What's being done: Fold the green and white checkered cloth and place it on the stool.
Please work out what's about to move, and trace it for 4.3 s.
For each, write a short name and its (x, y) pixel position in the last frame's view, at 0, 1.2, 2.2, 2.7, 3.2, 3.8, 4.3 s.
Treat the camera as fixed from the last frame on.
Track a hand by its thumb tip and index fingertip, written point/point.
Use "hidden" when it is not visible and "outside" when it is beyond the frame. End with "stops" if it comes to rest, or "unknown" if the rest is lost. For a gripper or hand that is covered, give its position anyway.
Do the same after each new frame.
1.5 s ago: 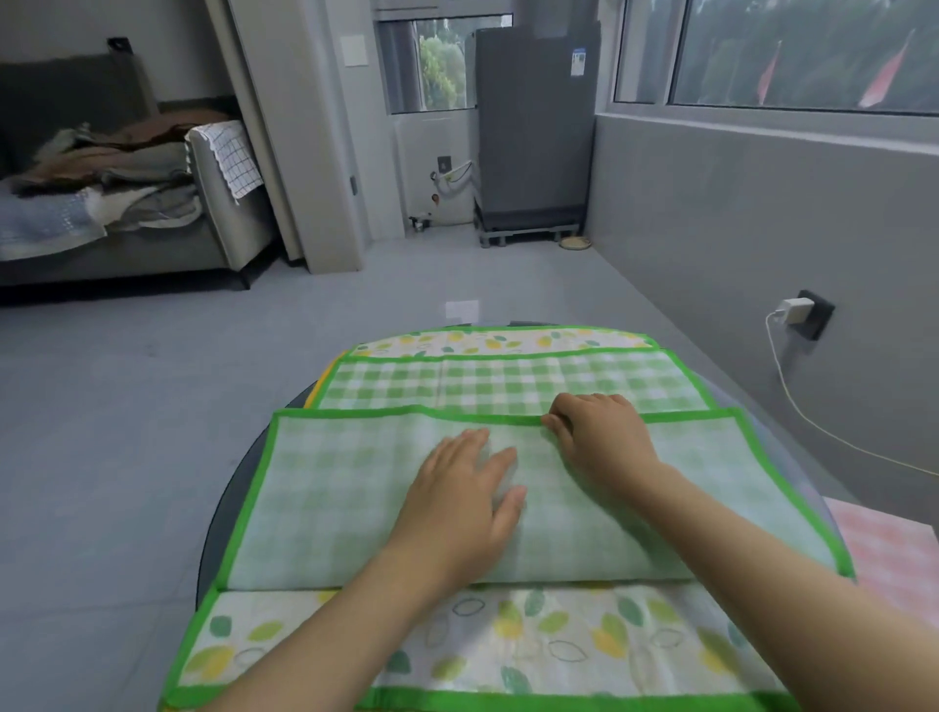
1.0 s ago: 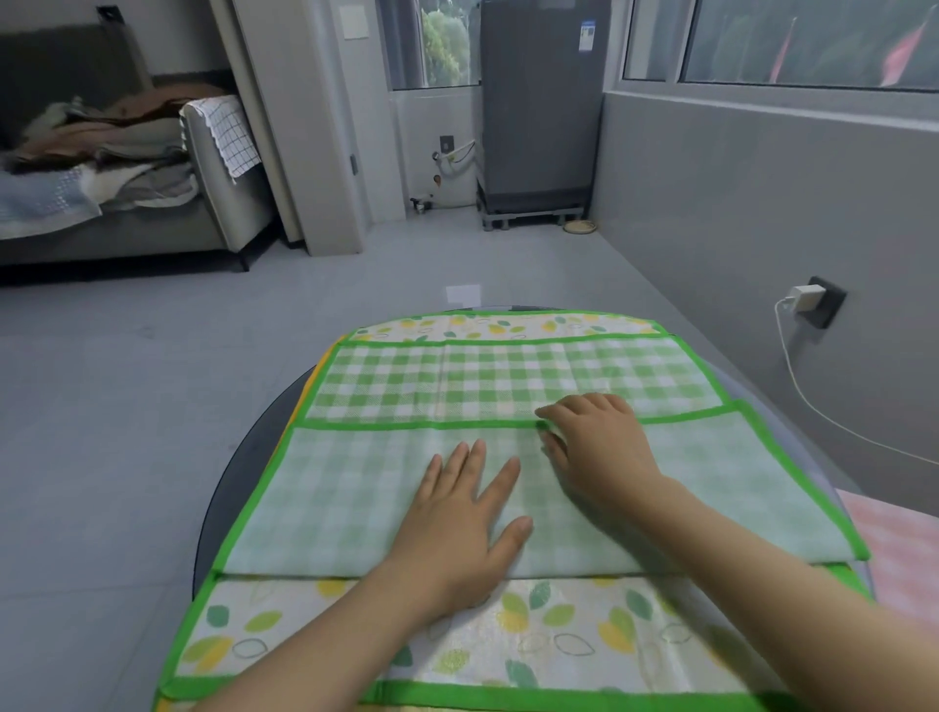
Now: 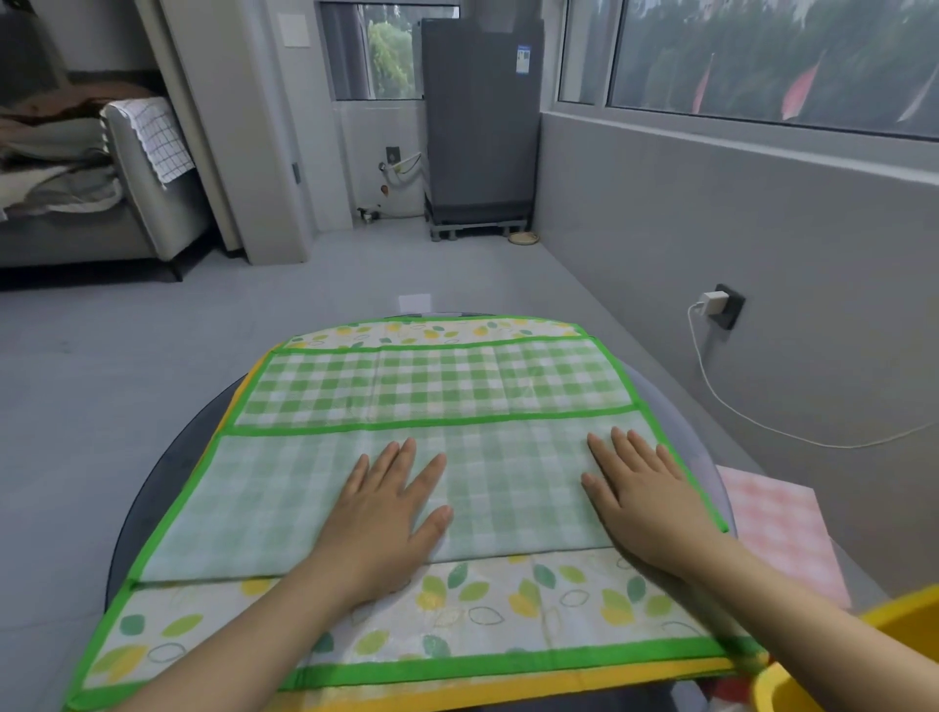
green and white checkered cloth: (433, 440) (440, 440) (435, 463) (439, 466) (431, 545) (445, 545) (455, 537)
left hand: (451, 501)/(443, 443) (310, 479)/(308, 444) (401, 348)/(398, 349) (387, 318)/(383, 329) (355, 487)/(346, 496) (372, 627)/(359, 628) (438, 533)/(438, 498)
right hand: (586, 464)/(590, 421) (446, 460)/(448, 432) (460, 344)/(469, 346) (472, 313)/(483, 316) (482, 475)/(511, 473) (486, 615)/(512, 607) (477, 614)/(492, 590)

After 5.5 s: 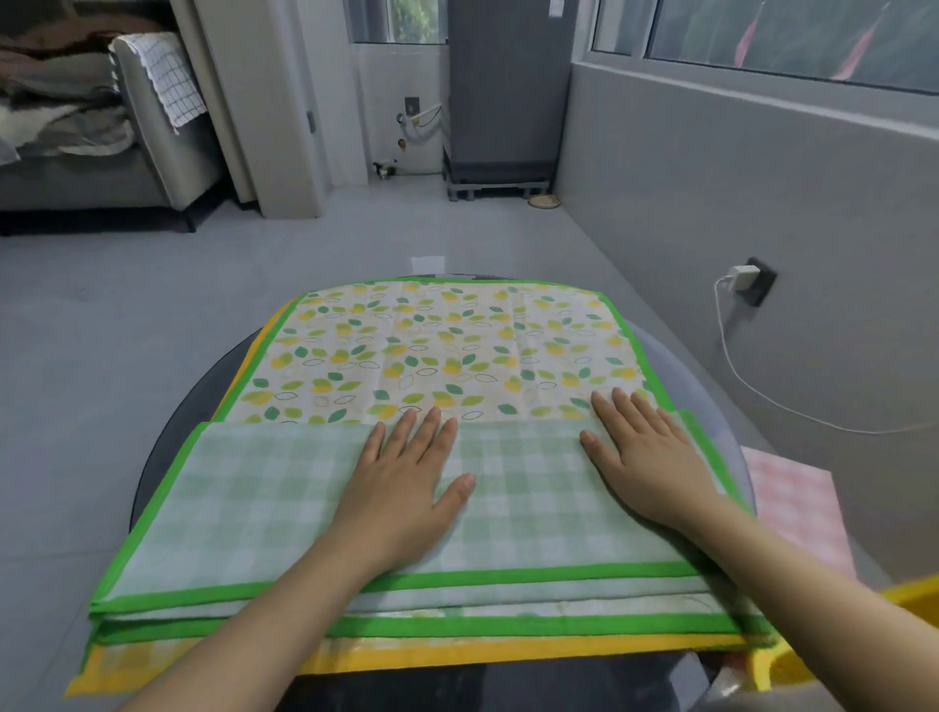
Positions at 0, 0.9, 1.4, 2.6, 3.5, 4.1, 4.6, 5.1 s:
green and white checkered cloth: (469, 502) (465, 496) (498, 495) (483, 512) (579, 502) (575, 501) (575, 477) (579, 476)
left hand: (466, 473)/(453, 404) (372, 451)/(373, 400) (282, 446)/(293, 408) (247, 345)/(256, 357) (512, 409)/(493, 410) (513, 437)/(513, 425) (518, 474)/(502, 456) (530, 479)/(520, 418)
right hand: (585, 428)/(596, 384) (447, 459)/(441, 404) (431, 458)/(425, 414) (341, 579)/(354, 465) (514, 467)/(527, 453) (516, 508)/(534, 427) (583, 440)/(569, 413) (561, 501)/(544, 432)

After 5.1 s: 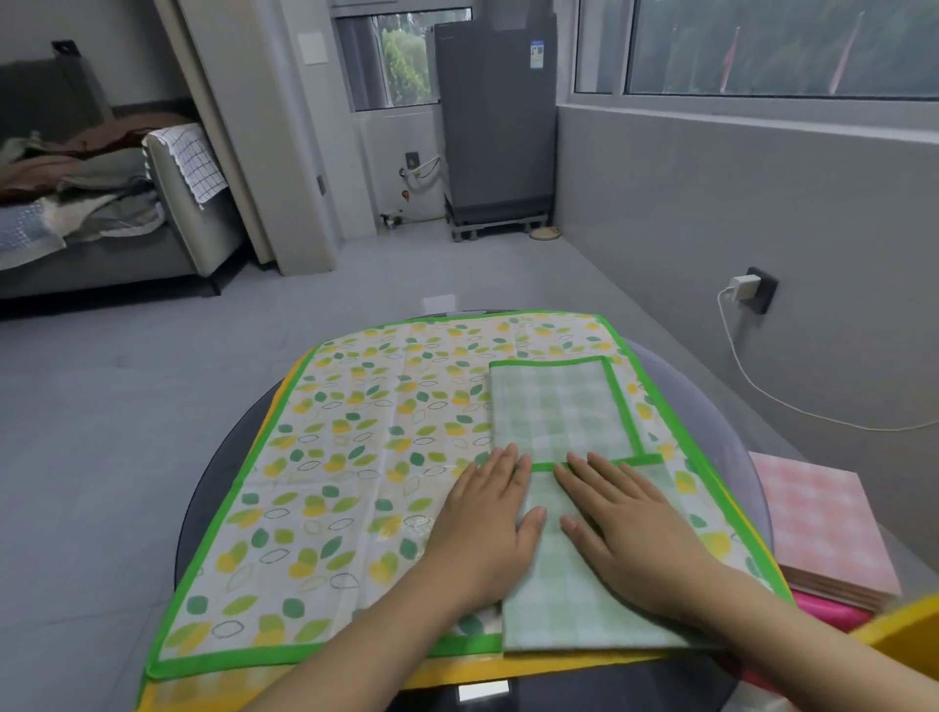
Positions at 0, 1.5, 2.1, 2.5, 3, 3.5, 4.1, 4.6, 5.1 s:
green and white checkered cloth: (587, 492) (585, 471) (619, 535) (616, 540) (613, 558) (601, 547) (670, 516) outside (889, 422)
left hand: (541, 498)/(527, 441) (502, 419)/(500, 427) (477, 433)/(507, 461) (522, 458)/(530, 460) (598, 499)/(586, 443) (534, 475)/(529, 437) (596, 432)/(567, 422) (893, 333)/(868, 351) (823, 439)/(803, 410)
right hand: (566, 514)/(551, 452) (632, 424)/(645, 433) (659, 413)/(647, 432) (630, 465)/(625, 438) (627, 495)/(610, 433) (639, 457)/(628, 429) (715, 424)/(730, 424) outside outside

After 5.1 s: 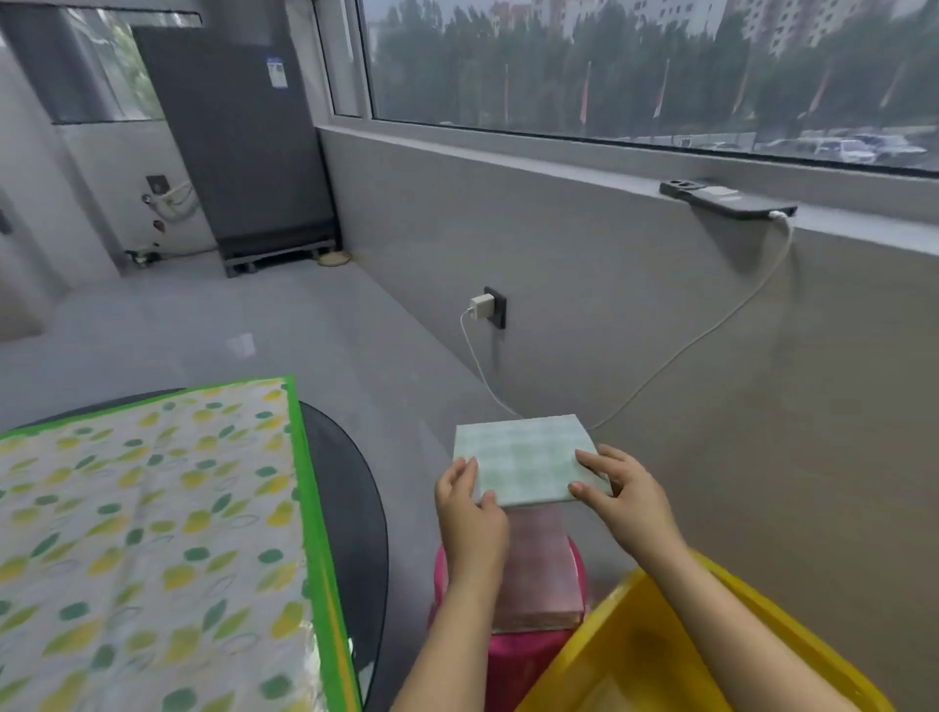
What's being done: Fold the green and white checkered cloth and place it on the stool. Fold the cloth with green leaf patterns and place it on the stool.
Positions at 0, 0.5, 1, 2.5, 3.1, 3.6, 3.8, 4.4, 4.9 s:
green and white checkered cloth: (525, 460) (507, 537) (506, 546) stops
green leaf patterned cloth: (132, 543) (132, 543) (132, 543) (132, 543) (132, 543) (132, 543) (150, 557) (107, 595) (168, 583)
left hand: (483, 486)/(471, 454) (471, 585)/(463, 548) (479, 596)/(468, 561) outside outside outside outside outside outside
right hand: (570, 483)/(577, 451) (549, 575)/(553, 547) (554, 583)/(554, 554) outside outside outside outside outside outside

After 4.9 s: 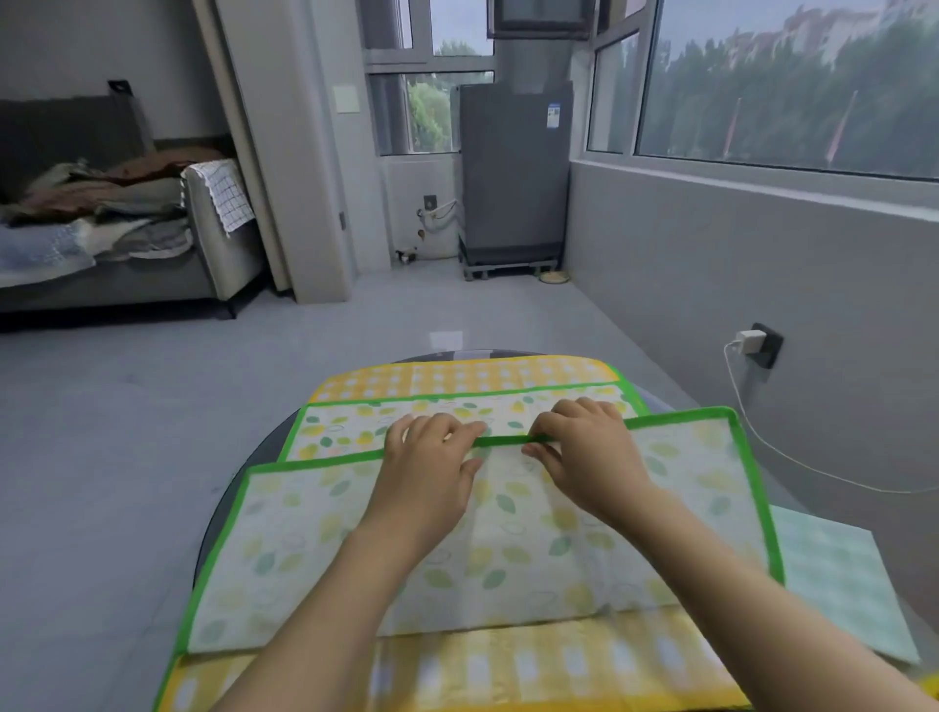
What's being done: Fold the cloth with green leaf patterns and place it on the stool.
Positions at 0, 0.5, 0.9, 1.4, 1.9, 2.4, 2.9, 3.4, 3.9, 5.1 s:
green leaf patterned cloth: (491, 492) (486, 501) (486, 495) (472, 493) (461, 491) (486, 491) (492, 493) (475, 491) (475, 503) (503, 547)
left hand: (472, 463)/(478, 438) (491, 536)/(492, 484) (492, 538)/(490, 483) (489, 538)/(489, 483) (488, 536)/(486, 482) (458, 535)/(461, 482) (337, 542)/(344, 482) (414, 453)/(417, 431) (437, 388)/(436, 382) (436, 493)/(429, 501)
right hand: (524, 445)/(536, 438) (514, 462)/(520, 456) (514, 487)/(510, 463) (573, 534)/(568, 476) (586, 506)/(591, 461) (501, 509)/(504, 463) (504, 510)/(504, 463) (512, 445)/(511, 422) (519, 383)/(521, 380) (577, 465)/(590, 472)

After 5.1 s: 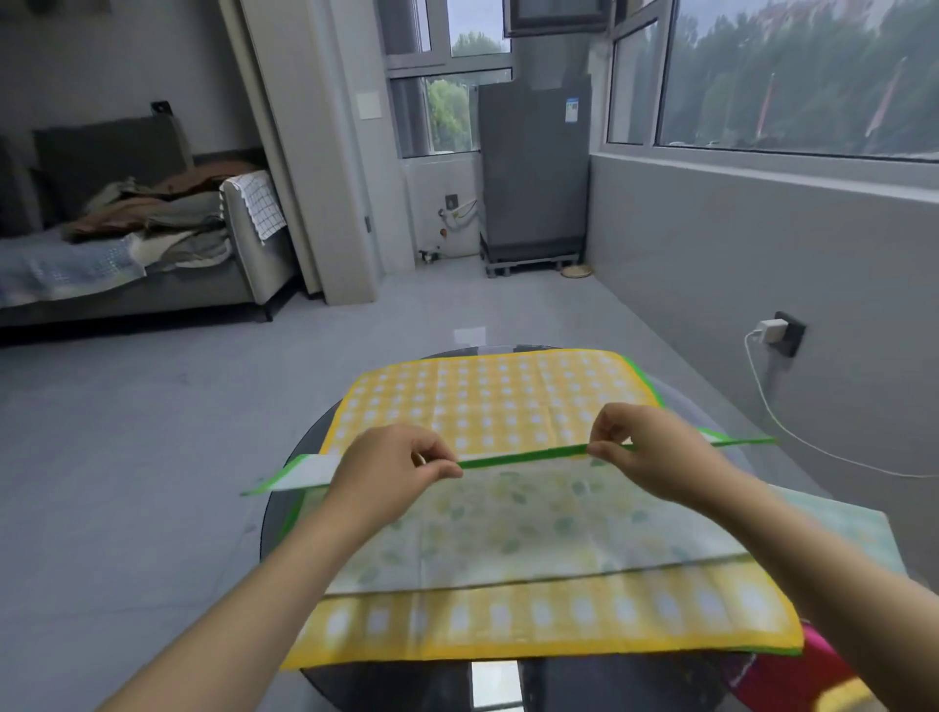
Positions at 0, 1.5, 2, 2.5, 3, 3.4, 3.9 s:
green leaf patterned cloth: (521, 514) (516, 516) (509, 517) (495, 526) (509, 522) stops
left hand: (462, 468)/(457, 474) (510, 483)/(511, 460) (517, 483)/(502, 442) (516, 482)/(504, 439) (514, 480)/(503, 440) (449, 486)/(439, 446) (374, 486)/(362, 453)
right hand: (585, 444)/(596, 449) (575, 563)/(593, 553) (537, 490)/(530, 469) (601, 455)/(608, 421) (554, 452)/(550, 418) (509, 473)/(508, 436) (504, 473)/(504, 438)

